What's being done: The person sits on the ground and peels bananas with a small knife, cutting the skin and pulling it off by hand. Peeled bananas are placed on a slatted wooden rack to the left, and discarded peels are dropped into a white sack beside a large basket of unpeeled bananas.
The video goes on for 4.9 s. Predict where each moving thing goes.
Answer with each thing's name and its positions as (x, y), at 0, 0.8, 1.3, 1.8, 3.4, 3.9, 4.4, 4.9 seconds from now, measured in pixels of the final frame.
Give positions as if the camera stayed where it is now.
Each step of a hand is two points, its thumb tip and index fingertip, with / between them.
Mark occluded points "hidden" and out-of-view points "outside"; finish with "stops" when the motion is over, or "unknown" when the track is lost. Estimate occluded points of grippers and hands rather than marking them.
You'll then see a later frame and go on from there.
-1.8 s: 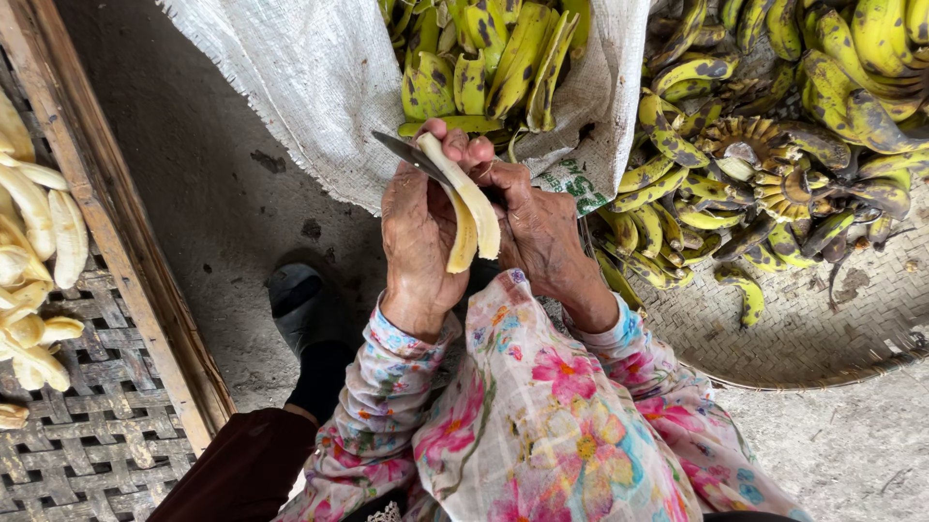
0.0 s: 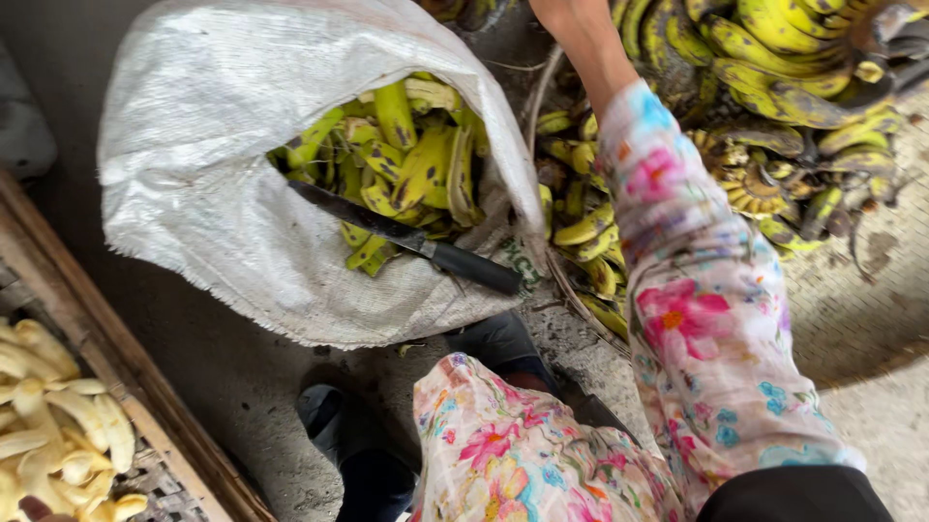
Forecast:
dark banana bunch with stalk: hidden hidden (708, 129) (664, 128) (653, 103) stops
left hand: outside (490, 301)/(472, 237) (449, 297)/(445, 247) (451, 302)/(444, 250) (452, 298)/(434, 249) (444, 300)/(425, 251) (437, 291)/(417, 248) (440, 292)/(421, 248)

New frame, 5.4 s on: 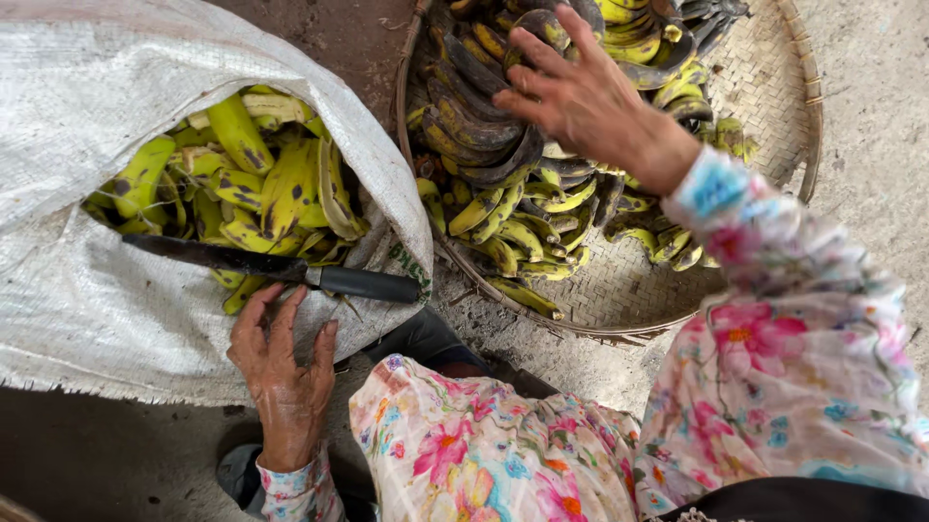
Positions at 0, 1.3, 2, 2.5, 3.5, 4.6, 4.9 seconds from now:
dark banana bunch with stalk: (493, 101) (551, 172) (549, 171) (535, 157) (544, 143) (588, 219) (606, 219)
left hand: (334, 327)/(303, 292) (321, 323)/(290, 291) (320, 319)/(290, 291) (322, 314)/(290, 287) (330, 326)/(294, 288) (568, 245)/(612, 169) (557, 218)/(576, 170)
right hand: (557, 109)/(513, 89) (579, 166)/(575, 143) (570, 175)/(567, 152) (547, 152)/(576, 142) (560, 120)/(587, 129) (591, 253)/(598, 234) (597, 232)/(592, 205)

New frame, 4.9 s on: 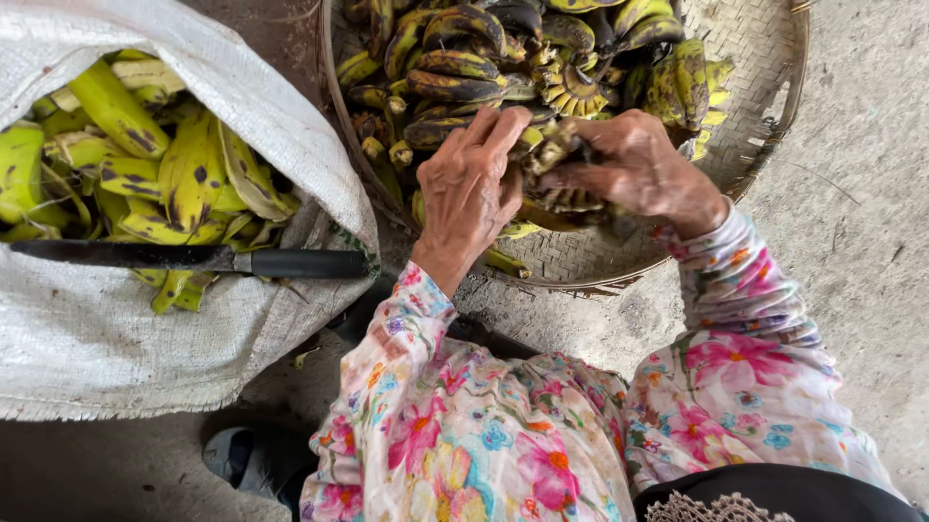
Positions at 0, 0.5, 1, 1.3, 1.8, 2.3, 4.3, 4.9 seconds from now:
dark banana bunch with stalk: (563, 171) (648, 111) (637, 88) (624, 72) (645, 71) (642, 35) hidden (550, 59)
left hand: (512, 174)/(524, 122) (583, 204)/(556, 115) (571, 220)/(545, 134) (576, 217)/(549, 117) (578, 206)/(563, 156) (557, 200)/(552, 185) (336, 312)/(311, 275) (345, 310)/(320, 270)
right hand: (553, 186)/(547, 158) (643, 60)/(630, 64) (632, 72)/(642, 75) (651, 47)/(648, 33) (617, 88)/(636, 54) (629, 5)/outside unknown

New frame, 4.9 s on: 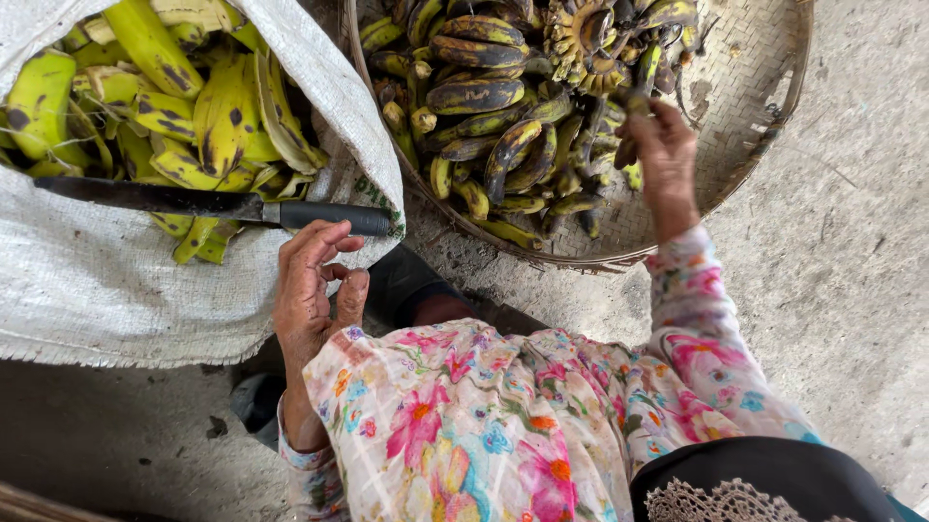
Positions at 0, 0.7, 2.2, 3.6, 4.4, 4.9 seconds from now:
black-handled knife: (221, 204) (221, 204) (234, 188) (214, 193) (295, 103) (321, 36)
small banana with pale flesh: (633, 128) (258, 235) (247, 240) (189, 231) (246, 231) (125, 279)
left hand: (365, 272)/(342, 230) (254, 237)/(205, 226) (268, 266)/(211, 266) (191, 237)/(184, 214) (278, 256)/(197, 217) (100, 284)/(42, 233)
right hand: (619, 103)/(625, 85) (312, 194)/(286, 167) (310, 222)/(279, 175) (278, 239)/(253, 197) (311, 195)/(303, 183) (302, 111)/(292, 99)

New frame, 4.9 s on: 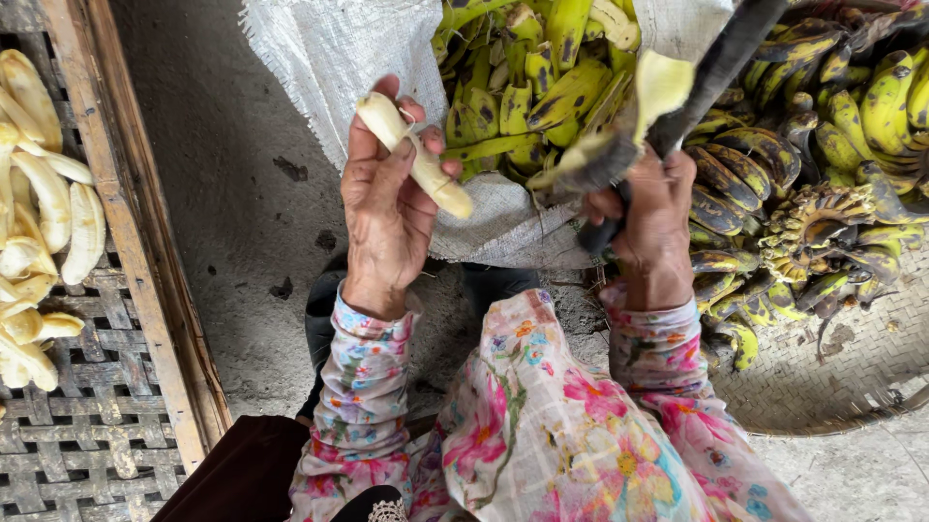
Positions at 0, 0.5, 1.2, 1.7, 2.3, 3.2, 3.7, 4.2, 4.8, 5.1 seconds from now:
black-handled knife: (690, 109) (524, 193) (510, 214) (505, 229) (490, 208) (539, 153) (679, 172) (698, 266) (686, 257) (769, 173)
small banana with pale flesh: (415, 155) (476, 141) (480, 147) (499, 182) (504, 215) (380, 228) hidden hidden hidden hidden
small banana with golden flesh: hidden hidden hidden hidden hidden hidden hidden hidden (673, 264) (640, 187)
dark mottled banana peel: (617, 133) (516, 152) stops
left hand: (409, 147)/(397, 85) (362, 111)/(392, 99) (379, 112)/(419, 100) (418, 139)/(454, 138) (455, 164)/(486, 166) (368, 173)/(383, 155) (56, 298)/outside unknown
right hand: (625, 143)/(608, 127) (560, 232)/(540, 198) (555, 253)/(535, 226) (532, 253)/(528, 229) (528, 234)/(529, 209) (545, 217)/(549, 177) (644, 219)/(651, 202) (678, 294)/(704, 263) (659, 261)/(688, 239) (697, 206)/(706, 193)

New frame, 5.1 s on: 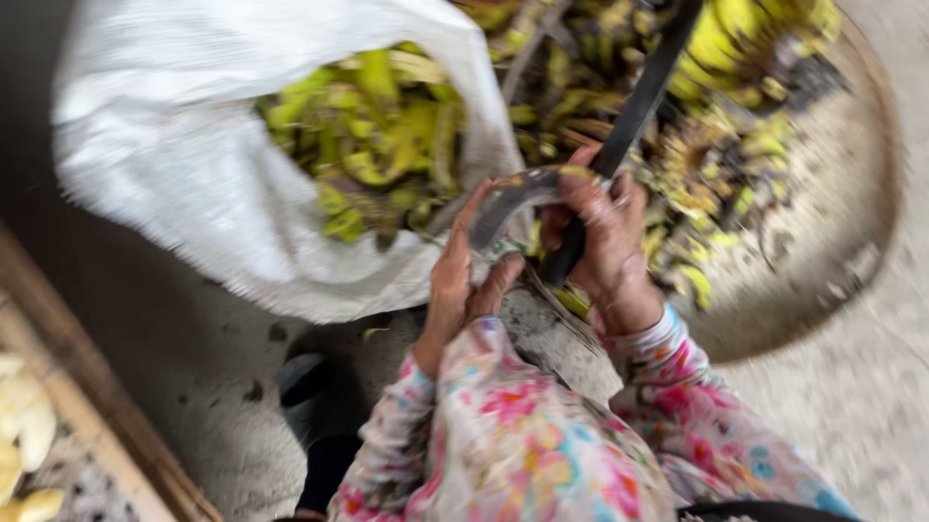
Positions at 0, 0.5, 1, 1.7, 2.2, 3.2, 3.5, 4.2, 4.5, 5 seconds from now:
black-handled knife: (621, 138) (388, 240) (387, 217) (475, 190) (378, 193) (480, 141) (424, 178) (394, 272) (384, 265) (377, 259)
small banana with golden flesh: (515, 191) (376, 215) (399, 233) (290, 241) (352, 219) (359, 246) (313, 236) (318, 240) (333, 244) (364, 264)
blackened banana peel: hidden hidden hidden hidden hidden (414, 201) (360, 156) stops
left hand: (484, 240)/(475, 183) (390, 232)/(377, 196) (418, 245)/(388, 214) (250, 243)/(277, 221) (341, 222)/(336, 198) (341, 233)/(326, 199) (229, 230)/(258, 177) (188, 262)/(273, 186) (202, 253)/(300, 194) (280, 225)/(315, 213)
right hand: (573, 189)/(581, 174) (432, 253)/(400, 187) (439, 242)/(417, 203) (506, 224)/(493, 206) (397, 238)/(397, 215) (461, 173)/(455, 166) (455, 218)/(439, 167) (439, 284)/(413, 256) (426, 279)/(412, 249) (417, 279)/(408, 249)

